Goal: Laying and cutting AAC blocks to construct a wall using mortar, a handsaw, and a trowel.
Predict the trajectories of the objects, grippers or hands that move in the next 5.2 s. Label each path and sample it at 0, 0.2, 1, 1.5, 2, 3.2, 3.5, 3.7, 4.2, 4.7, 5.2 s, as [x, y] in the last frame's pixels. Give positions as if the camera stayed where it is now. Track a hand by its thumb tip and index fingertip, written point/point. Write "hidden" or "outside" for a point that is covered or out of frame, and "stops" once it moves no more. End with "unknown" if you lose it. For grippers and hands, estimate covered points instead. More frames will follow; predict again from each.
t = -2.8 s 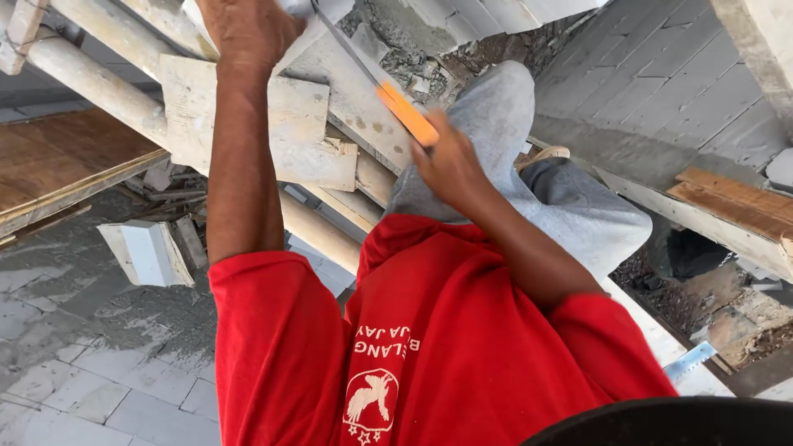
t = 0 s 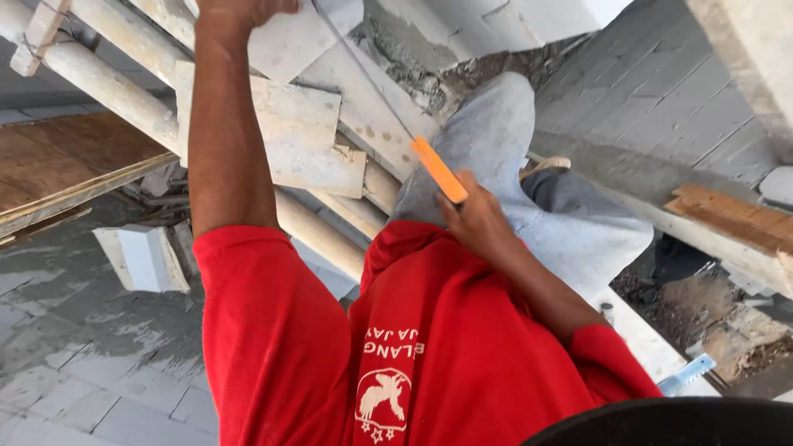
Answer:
handsaw with orange handle: [415, 142] [387, 80] [432, 155] [431, 161] [422, 154] [377, 72] [435, 171] [379, 84] stops
right hand: [440, 197]/[450, 181] [413, 130]/[428, 111] [454, 204]/[458, 192] [451, 199]/[461, 184] [437, 190]/[449, 176] [403, 123]/[417, 102] [450, 206]/[459, 190] [401, 132]/[416, 115] [404, 128]/[418, 109] [398, 124]/[414, 106] [401, 136]/[413, 122]

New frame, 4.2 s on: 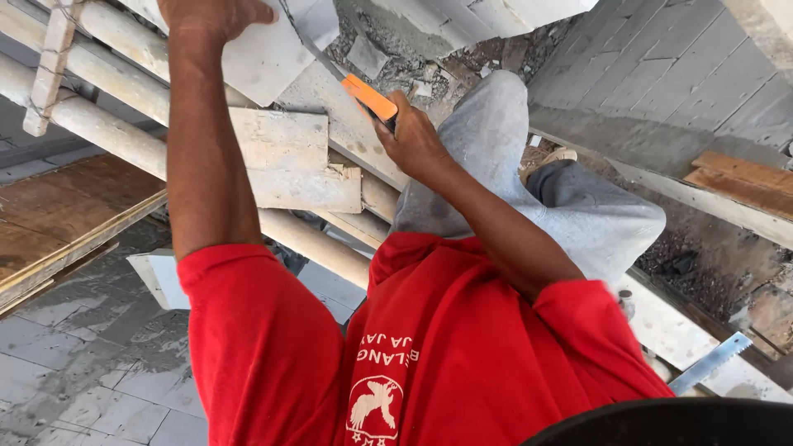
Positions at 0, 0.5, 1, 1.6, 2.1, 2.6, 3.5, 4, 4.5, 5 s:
handsaw with orange handle: [349, 82] [346, 78] [346, 82] [392, 139] [383, 130] [394, 139] [376, 126] [376, 127] [356, 106] [408, 133]
white AAC block: [270, 50] [268, 48] [264, 46] [257, 52] [262, 49] [259, 50] [257, 54] [259, 52] [237, 59] [231, 55]
left hand: [272, 13]/[238, 2] [268, 13]/outside [272, 21]/[232, 5] [261, 15]/outside [261, 13]/outside [263, 19]/outside [263, 23]/outside [265, 24]/outside [247, 35]/outside [251, 50]/[181, 3]
right hand: [380, 124]/[392, 103] [374, 121]/[388, 100] [380, 132]/[390, 116] [421, 177]/[430, 161] [408, 172]/[420, 157] [418, 181]/[428, 161] [400, 167]/[410, 150] [398, 160]/[409, 145] [370, 150]/[382, 136] [456, 185]/[467, 169]

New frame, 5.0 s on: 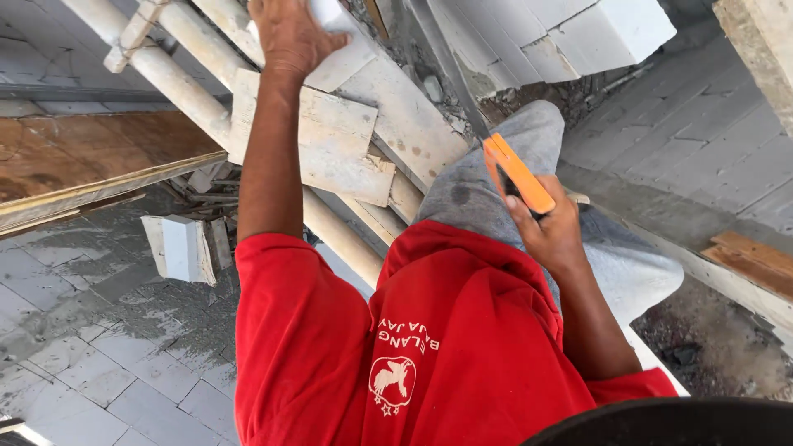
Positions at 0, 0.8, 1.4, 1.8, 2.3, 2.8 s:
handsaw with orange handle: [486, 136] [513, 180] [417, 193] [414, 194] [392, 193] [392, 193]
white AAC block: [332, 40] [311, 3] [308, 45] [444, 37] [664, 156] [717, 79]
left hand: [350, 41]/outside [306, 13]/outside [257, 79]/[236, 57] [413, 65]/[371, 8] [631, 184]/[697, 103] [587, 190]/[588, 145]
right hand: [509, 199]/[521, 188] [539, 257]/[549, 250] [476, 259]/[476, 235] [479, 274]/[473, 247] [616, 202]/[707, 122] [712, 114]/outside

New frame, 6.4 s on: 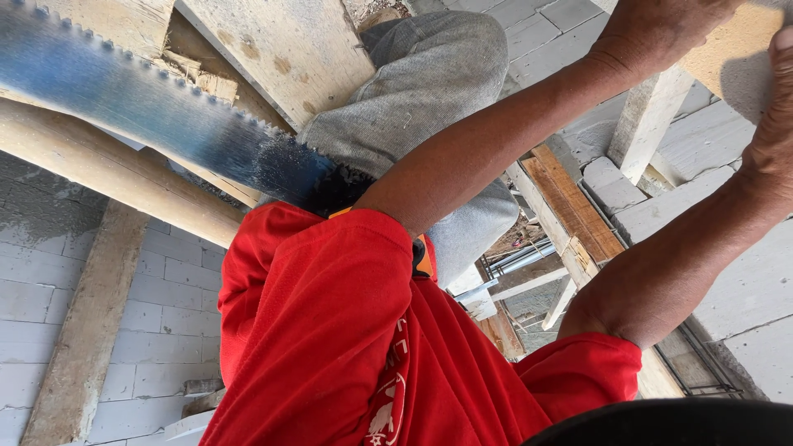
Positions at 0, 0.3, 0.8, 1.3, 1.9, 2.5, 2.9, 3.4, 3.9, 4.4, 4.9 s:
handsaw with orange handle: [211, 134] [211, 134] [211, 134] [211, 134] [211, 134] [391, 218] [526, 169] [366, 95] [350, 81] [343, 88] [337, 94]
white AAC block: [743, 56] [750, 57] outside [706, 174] [504, 60] outside outside outside outside outside outside
left hand: [708, 1]/outside [743, 25]/[724, 13] [743, 35]/[712, 32] [629, 170]/[763, 10] [399, 192]/outside outside outside outside unknown
right hand: [768, 63]/[785, 49] [780, 64]/outside outside [768, 288]/outside [437, 291]/[445, 282] [423, 291]/[432, 278] [485, 298]/[485, 295] [388, 222]/[399, 218] [374, 203]/[390, 198] [377, 211]/[392, 204] [372, 215]/[387, 208]

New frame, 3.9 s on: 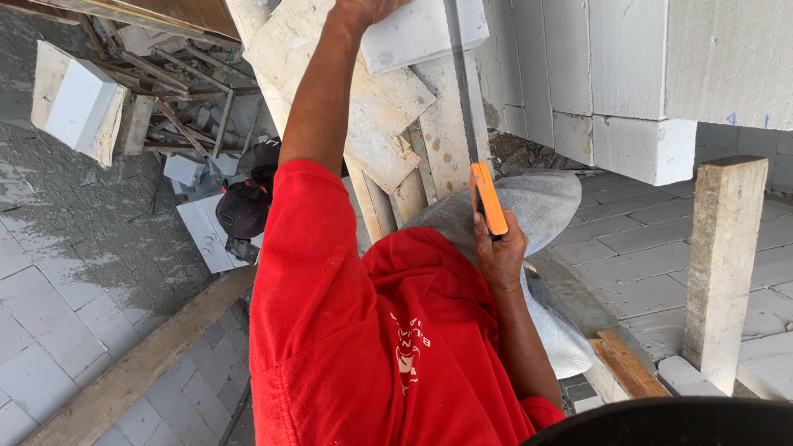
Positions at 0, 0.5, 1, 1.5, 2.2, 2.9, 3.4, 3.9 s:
handsaw with orange handle: [473, 149] [469, 151] [465, 153] [464, 152] [463, 154] [466, 141] [474, 145] [462, 111]
white AAC block: [424, 30] [429, 27] [428, 27] [407, 35] [408, 36] [418, 26] [425, 19] [429, 3]
right hand: [477, 215]/[487, 216] [479, 219]/[489, 218] [476, 220]/[486, 218] [477, 217]/[486, 218] [471, 217]/[482, 219] [471, 202]/[482, 212] [482, 208]/[495, 216] [469, 176]/[482, 181]

